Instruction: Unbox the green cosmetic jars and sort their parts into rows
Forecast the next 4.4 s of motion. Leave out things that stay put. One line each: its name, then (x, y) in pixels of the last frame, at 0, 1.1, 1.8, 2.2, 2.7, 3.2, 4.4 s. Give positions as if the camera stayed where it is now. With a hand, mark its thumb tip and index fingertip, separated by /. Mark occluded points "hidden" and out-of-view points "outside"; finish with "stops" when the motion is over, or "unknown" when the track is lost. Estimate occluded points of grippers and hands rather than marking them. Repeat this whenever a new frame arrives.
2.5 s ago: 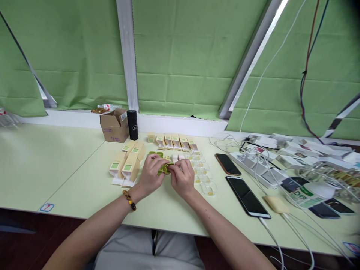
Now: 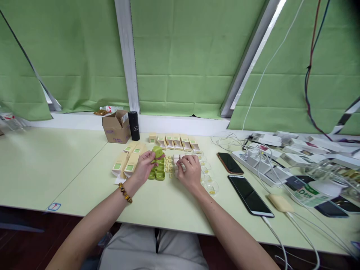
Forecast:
green cosmetic jar: (157, 152) (161, 186) stops
small pale yellow carton: (152, 138) (152, 138) (152, 138) (152, 138) (154, 138) (155, 138) (168, 159)
left hand: (157, 153)/(155, 158) (163, 190)/(157, 195) (162, 182)/(158, 183) (153, 145)/(154, 140) (155, 147)/(156, 139) (154, 142)/(156, 134) (168, 169)/(163, 154)
right hand: (180, 163)/(178, 165) (177, 165)/(175, 166) (177, 165)/(174, 167) (176, 165)/(174, 167) (177, 165)/(174, 166) (177, 165)/(175, 166) (170, 168)/(173, 155)

